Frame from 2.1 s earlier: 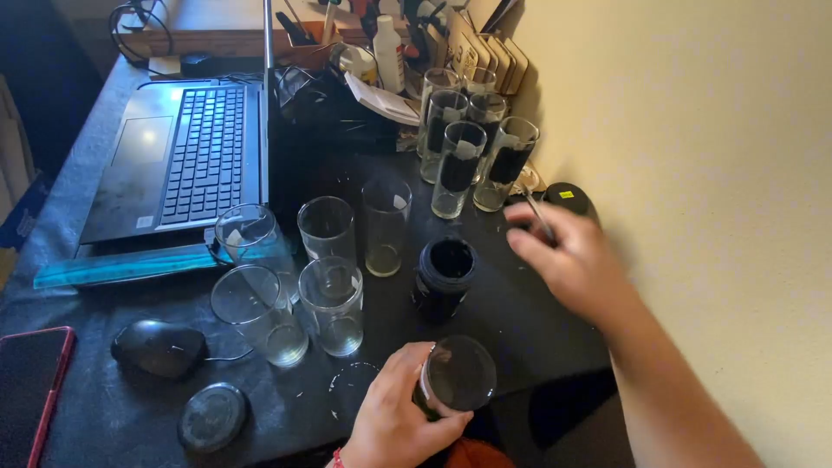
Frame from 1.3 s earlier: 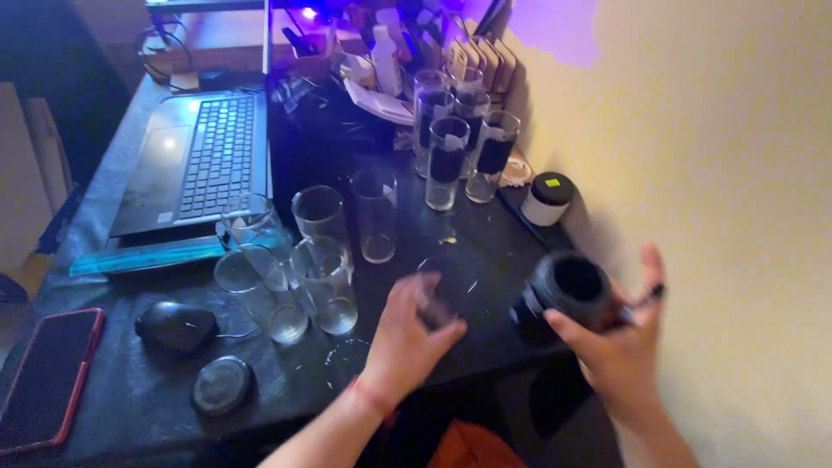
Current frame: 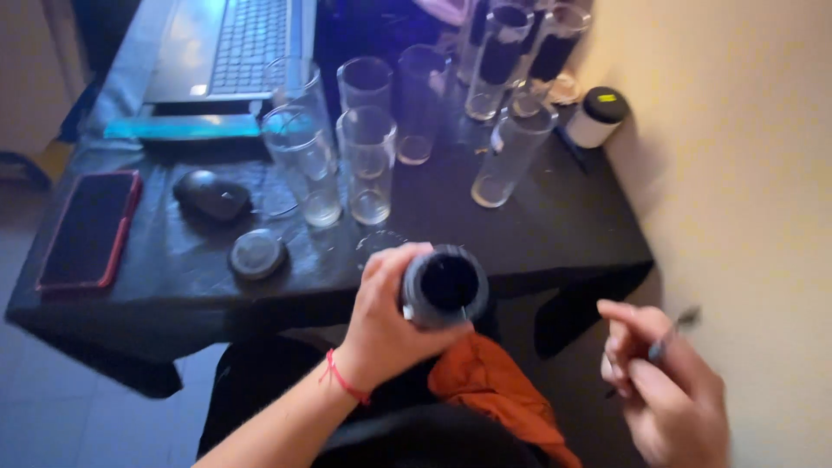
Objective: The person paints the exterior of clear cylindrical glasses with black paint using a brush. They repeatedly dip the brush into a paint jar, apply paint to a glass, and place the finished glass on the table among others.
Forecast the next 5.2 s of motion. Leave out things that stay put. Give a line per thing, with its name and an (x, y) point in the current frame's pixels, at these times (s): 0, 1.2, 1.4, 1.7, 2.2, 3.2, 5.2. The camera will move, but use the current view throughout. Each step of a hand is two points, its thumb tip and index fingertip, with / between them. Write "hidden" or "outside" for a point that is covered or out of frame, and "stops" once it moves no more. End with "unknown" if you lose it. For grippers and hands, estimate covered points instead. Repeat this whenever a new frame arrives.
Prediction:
tall clear glass: (511, 156) (403, 312) (380, 306) (381, 311) (367, 362) (403, 328) (395, 337)
black-handled paintbrush: (654, 352) (613, 188) (608, 173) (645, 194) (669, 230) (741, 337) hidden
open jar of black paint: (443, 289) (456, 185) stops
left hand: (465, 325)/(426, 253) (395, 329)/(429, 289) (362, 326)/(410, 276) (365, 316)/(415, 258) (355, 373)/(405, 287) (390, 333)/(431, 268) (384, 344)/(424, 277)
right hand: (623, 370)/(605, 310) (621, 216)/(607, 162) (611, 182)/(625, 116) (611, 208)/(584, 172) unknown

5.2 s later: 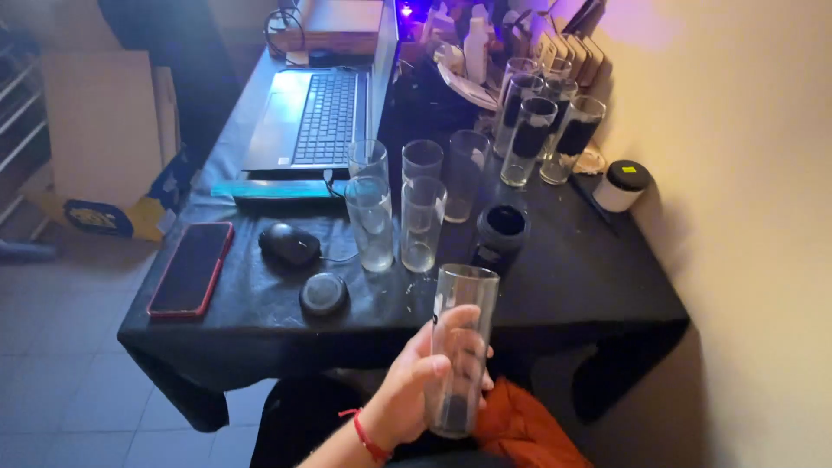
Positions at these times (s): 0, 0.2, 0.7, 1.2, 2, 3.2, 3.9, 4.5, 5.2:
tall clear glass: (460, 351) (456, 340) (460, 337) (454, 348) (446, 358) (448, 413) (450, 424) stops
black-handled paintbrush: hidden hidden (601, 140) (541, 176) (608, 152) (537, 405) (500, 435) (504, 430) (541, 414)
left hand: (448, 360)/(476, 311) (447, 350)/(471, 304) (455, 340)/(473, 304) (449, 349)/(469, 314) (437, 359)/(461, 322) (433, 428)/(484, 392) (435, 445)/(483, 400) (423, 448)/(488, 420) (412, 444)/(479, 453)

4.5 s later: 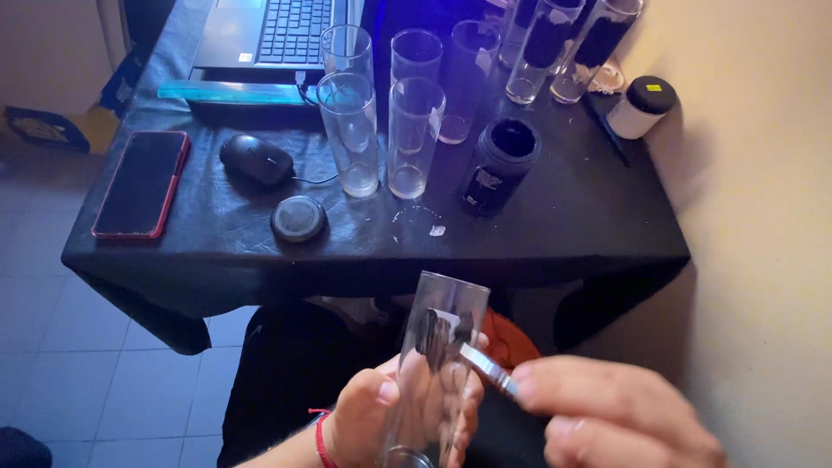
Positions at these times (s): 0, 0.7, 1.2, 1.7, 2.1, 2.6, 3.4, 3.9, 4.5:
black-handled paintbrush: (501, 378) (547, 362) (501, 417) (497, 433) (548, 379) (621, 381) (528, 411) (521, 374) (536, 395)
left hand: (403, 390)/(476, 360) (391, 385)/(465, 395) (394, 368)/(485, 335) (398, 372)/(489, 342) (400, 377)/(478, 357) (404, 379)/(482, 357) (415, 386)/(475, 328) (429, 393)/(470, 324) (435, 392)/(465, 321)
right hand: (566, 466)/(559, 439) (614, 419)/(615, 400) outside/(551, 448) outside/(527, 439) outside/(594, 439) (638, 425)/(631, 394) outside/(595, 465) (602, 463)/(579, 439) outside/(591, 446)

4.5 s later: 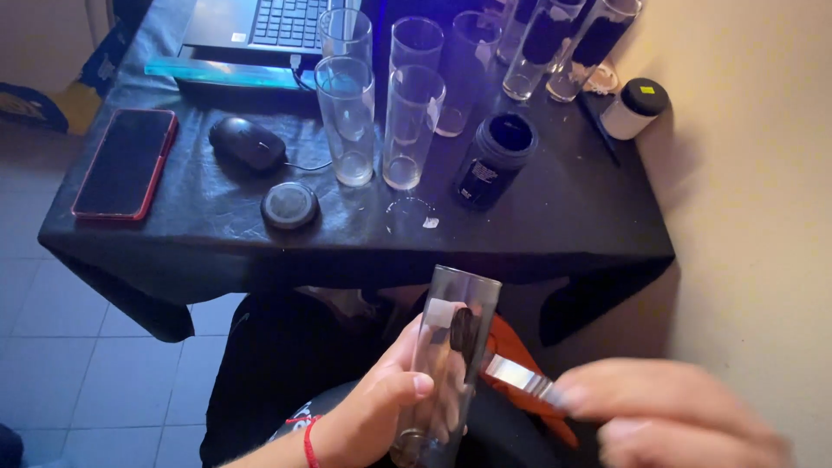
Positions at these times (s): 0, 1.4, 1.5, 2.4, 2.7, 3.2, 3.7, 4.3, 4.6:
tall clear glass: (446, 365) (445, 362) (448, 365) (452, 368) (449, 368) (439, 364) (434, 366) (452, 349) (436, 332)
black-handled paintbrush: (539, 387) (496, 371) (497, 385) (517, 373) (624, 388) (642, 396) (596, 395) (751, 55) (656, 31)
left hand: (434, 384)/(463, 314) (450, 384)/(448, 303) (452, 385)/(450, 303) (470, 409)/(470, 301) (442, 421)/(477, 341) (404, 407)/(479, 385) (396, 405)/(486, 354) (453, 396)/(465, 316) (427, 388)/(456, 310)
right hand: outside/(594, 438) (560, 455)/(538, 406) (556, 466)/(548, 425) (568, 466)/(561, 427) (706, 462)/(685, 408) (655, 401)/(653, 394) (616, 414)/(604, 399) (676, 63)/(694, 58) (599, 56)/(612, 52)

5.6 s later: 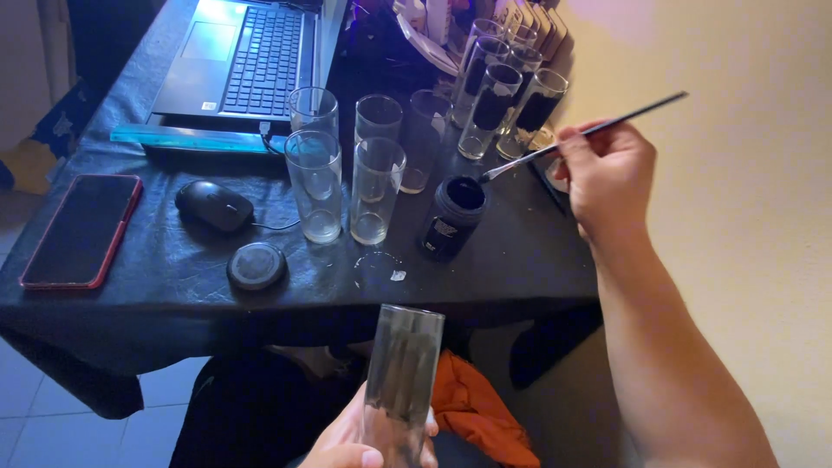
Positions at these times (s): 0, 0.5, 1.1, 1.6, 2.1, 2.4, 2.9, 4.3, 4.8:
tall clear glass: (402, 389) (393, 392) (390, 402) (398, 408) (399, 407) (403, 409) stops
black-handled paintbrush: (584, 134) (613, 254) (505, 362) (536, 366) (559, 398) (514, 394) (583, 391) (556, 445) (575, 375)
left hand: (381, 450)/(420, 364) (377, 454)/(426, 394) (367, 449)/(433, 391) (376, 453)/(444, 397) (379, 458)/(441, 407) (389, 467)/(440, 419) outside/(438, 414) outside/(447, 425) outside/(450, 425)
right hand: (559, 129)/(562, 137) (613, 242)/(619, 251) (511, 375)/(524, 368) (539, 374)/(551, 370) (551, 412)/(567, 404) (557, 457)/(561, 439) (582, 408)/(596, 401) (614, 458)/(612, 433) (589, 402)/(601, 393)

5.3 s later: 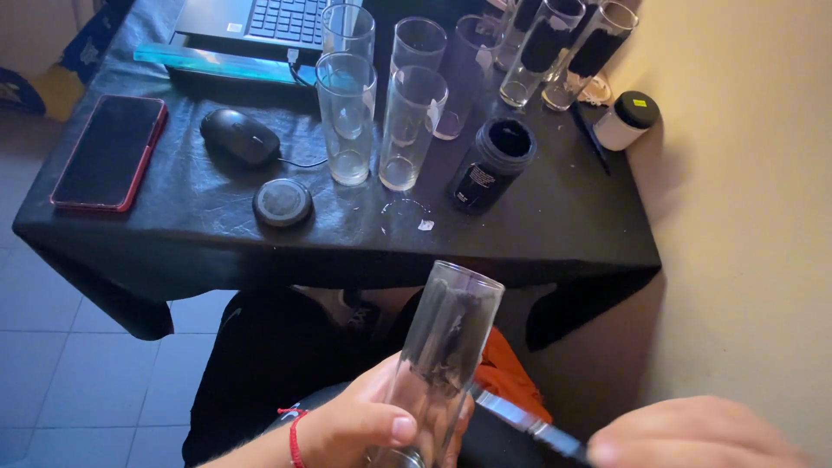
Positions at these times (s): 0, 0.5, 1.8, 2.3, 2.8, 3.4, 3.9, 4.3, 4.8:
tall clear glass: (437, 367) (439, 366) (430, 358) (462, 335) (549, 288) (606, 166) (562, 125) (558, 120) (592, 114)
black-handled paintbrush: (559, 439) (603, 393) hidden (695, 359) (594, 311) (639, 193) (601, 147) (606, 134) (610, 145)
left hand: (415, 425)/(467, 386) (440, 435)/(465, 349) (404, 437)/(463, 349) (462, 422)/(468, 317) (564, 354)/(571, 257) (523, 226)/(525, 174) (495, 204)/(494, 160) (494, 206)/(493, 187) (495, 208)/(495, 192)
right hand: outside/(601, 446) outside/(627, 427) unknown

